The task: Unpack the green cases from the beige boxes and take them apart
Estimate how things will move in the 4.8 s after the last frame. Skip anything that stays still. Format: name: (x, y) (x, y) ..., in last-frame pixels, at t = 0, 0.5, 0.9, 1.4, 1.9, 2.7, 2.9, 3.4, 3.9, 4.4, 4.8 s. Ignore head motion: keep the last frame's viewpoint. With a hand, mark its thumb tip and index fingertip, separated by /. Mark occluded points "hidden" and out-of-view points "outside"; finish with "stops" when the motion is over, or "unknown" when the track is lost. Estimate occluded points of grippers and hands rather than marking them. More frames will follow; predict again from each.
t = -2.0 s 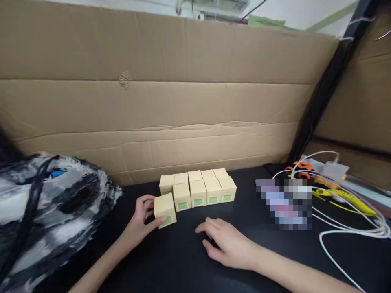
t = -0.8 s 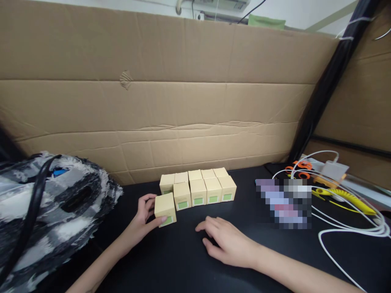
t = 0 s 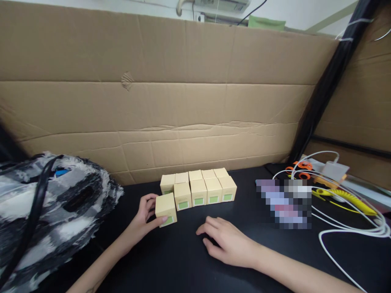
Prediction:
beige box with green label: (166, 209) (166, 209) (166, 210) (196, 251) (196, 248) (188, 242) (188, 238) (185, 218) (195, 198) (177, 227) (172, 223)
green case with loop handle: hidden hidden hidden hidden hidden hidden (187, 231) (203, 226) (217, 221) (252, 192) (246, 196)
left hand: (165, 213)/(157, 199) (164, 214)/(156, 199) (167, 219)/(165, 201) (191, 260)/(202, 230) (189, 256)/(200, 229) (178, 255)/(191, 227) (180, 245)/(185, 236) (182, 228)/(193, 234) (186, 213)/(208, 221) (176, 228)/(160, 210) (173, 221)/(159, 209)
right hand: (206, 241)/(198, 238) (207, 241)/(198, 238) (207, 241)/(197, 229) (211, 254)/(196, 232) (206, 248)/(199, 229) (217, 279)/(216, 263) (212, 249)/(206, 239) (205, 229)/(194, 224) (216, 208)/(205, 213) (240, 195)/(254, 197) (241, 193)/(253, 191)

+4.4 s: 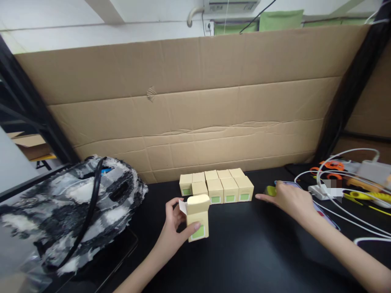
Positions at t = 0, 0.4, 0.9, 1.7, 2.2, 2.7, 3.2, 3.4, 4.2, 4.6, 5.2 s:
beige box with green label: (197, 219) (193, 215) (203, 237) (210, 243) (208, 235) (204, 229) (165, 196) (166, 199) (161, 195) (150, 203) (150, 203)
beige box with green label: (244, 189) (244, 189) (244, 189) (244, 189) (244, 189) (244, 189) (244, 189) (244, 189) (251, 204) (216, 243) (209, 244)
green case with loop handle: (271, 191) (264, 196) stops
left hand: (197, 220)/(182, 203) (194, 213)/(181, 204) (203, 223)/(199, 224) (208, 229)/(202, 229) (208, 230)/(209, 227) (202, 224)/(209, 222) (166, 191)/(154, 182) (165, 195)/(161, 188) (155, 196)/(161, 193) (220, 282)/(213, 217) (210, 260)/(209, 218)
right hand: (258, 194)/(274, 196) (258, 193)/(273, 191) (228, 251)/(211, 248) (225, 283)/(217, 278) (232, 277)/(217, 275) (220, 264)/(203, 261) (236, 245)/(222, 246) (242, 226)/(230, 226) (251, 202)/(249, 197) (225, 255)/(220, 223) (226, 249)/(225, 227)

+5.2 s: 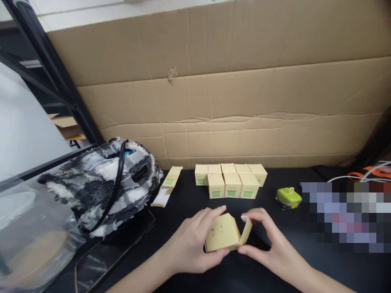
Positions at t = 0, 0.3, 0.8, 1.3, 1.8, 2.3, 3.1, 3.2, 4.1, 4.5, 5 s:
beige box with green label: (225, 234) (221, 238) (220, 236) (221, 242) (237, 219) (228, 224) (225, 231) (226, 228) (221, 218) stops
left hand: (226, 249)/(227, 209) (214, 259)/(229, 216) (220, 258)/(228, 221) (227, 241)/(224, 208) (251, 208)/(243, 209) (230, 209)/(225, 195) (223, 219)/(218, 201) (223, 218)/(213, 200) (218, 207)/(206, 208) (218, 210)/(207, 209) (212, 205)/(205, 207)
right hand: (243, 242)/(243, 221) (261, 249)/(253, 244) (249, 278)/(241, 241) (242, 250)/(230, 219) (257, 212)/(238, 219) (270, 196)/(264, 178) (275, 204)/(266, 180) (272, 196)/(269, 171) (245, 231)/(232, 232) (248, 251)/(232, 243) (251, 255)/(237, 256)

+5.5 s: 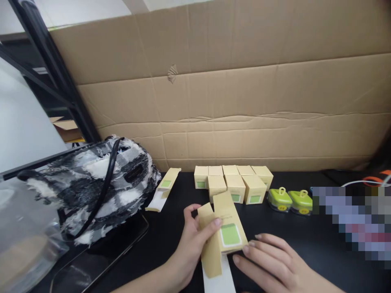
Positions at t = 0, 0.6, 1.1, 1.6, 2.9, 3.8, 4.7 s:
beige box with green label: (222, 233) (226, 247) (189, 174) (170, 189) (179, 185) stops
beige box with green label: (255, 190) (255, 190) (255, 190) (255, 190) (233, 242) (233, 242) (224, 240)
left hand: (220, 216)/(200, 210) (228, 235)/(225, 220) (168, 188)/(186, 180) (172, 210)/(176, 202) (228, 258)/(236, 223) (230, 257)/(236, 230) (214, 255)/(228, 223)
right hand: (245, 286)/(234, 262) (262, 285)/(236, 273) (258, 278)/(239, 271) (260, 237)/(248, 237) (248, 252)/(235, 222) (244, 250)/(237, 228) outside/(253, 283)

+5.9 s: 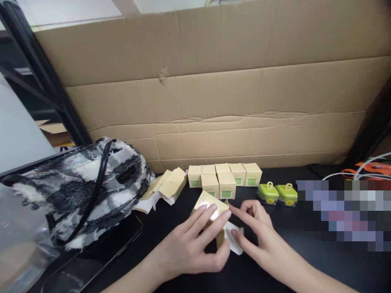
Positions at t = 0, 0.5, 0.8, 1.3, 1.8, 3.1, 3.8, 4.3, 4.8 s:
beige box with green label: (172, 185) (172, 185) (172, 185) (172, 185) (172, 185) (172, 185) (172, 185) (172, 185) (188, 195)
beige box with green label: (212, 215) (213, 207) (199, 196) (201, 200) (207, 211) (206, 234) (217, 230) (154, 184) (153, 186)
green case with loop handle: hidden (236, 227) (252, 197) (253, 204) (250, 194) stops
left hand: (218, 238)/(226, 240) (213, 236)/(223, 243) (190, 210)/(203, 209) (200, 213)/(189, 190) (202, 202)/(189, 187) (215, 219)/(197, 206) (217, 258)/(237, 239) (160, 181)/(164, 173) (194, 213)/(191, 182)
right hand: (236, 226)/(224, 204) (228, 241)/(224, 221) (254, 203)/(249, 187) (250, 210)/(250, 195) (244, 198)/(251, 185) (243, 267)/(225, 263) (249, 261)/(232, 257) (236, 258)/(225, 253) (234, 250)/(220, 242)

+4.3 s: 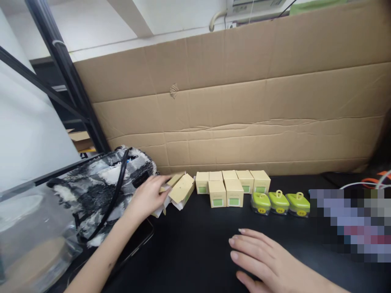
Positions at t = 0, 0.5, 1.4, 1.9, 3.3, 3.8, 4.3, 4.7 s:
beige box with green label: (182, 190) (196, 200) (180, 200) stops
beige box with green label: (234, 194) (234, 194) (231, 195) (233, 234) (224, 232) (222, 236) (226, 235) (224, 258)
left hand: (170, 186)/(173, 178) (202, 219)/(199, 187) (218, 241)/(219, 214) (228, 267)/(222, 214) (221, 253)/(224, 215) (219, 257)/(216, 232) (222, 254)/(213, 224) (222, 240)/(215, 226)
right hand: (244, 265)/(232, 258) (241, 256)/(227, 248) (237, 199)/(231, 191) (241, 247)/(237, 241) (256, 279)/outside (242, 266)/(222, 254) (242, 245)/(232, 220) (239, 237)/(227, 241)

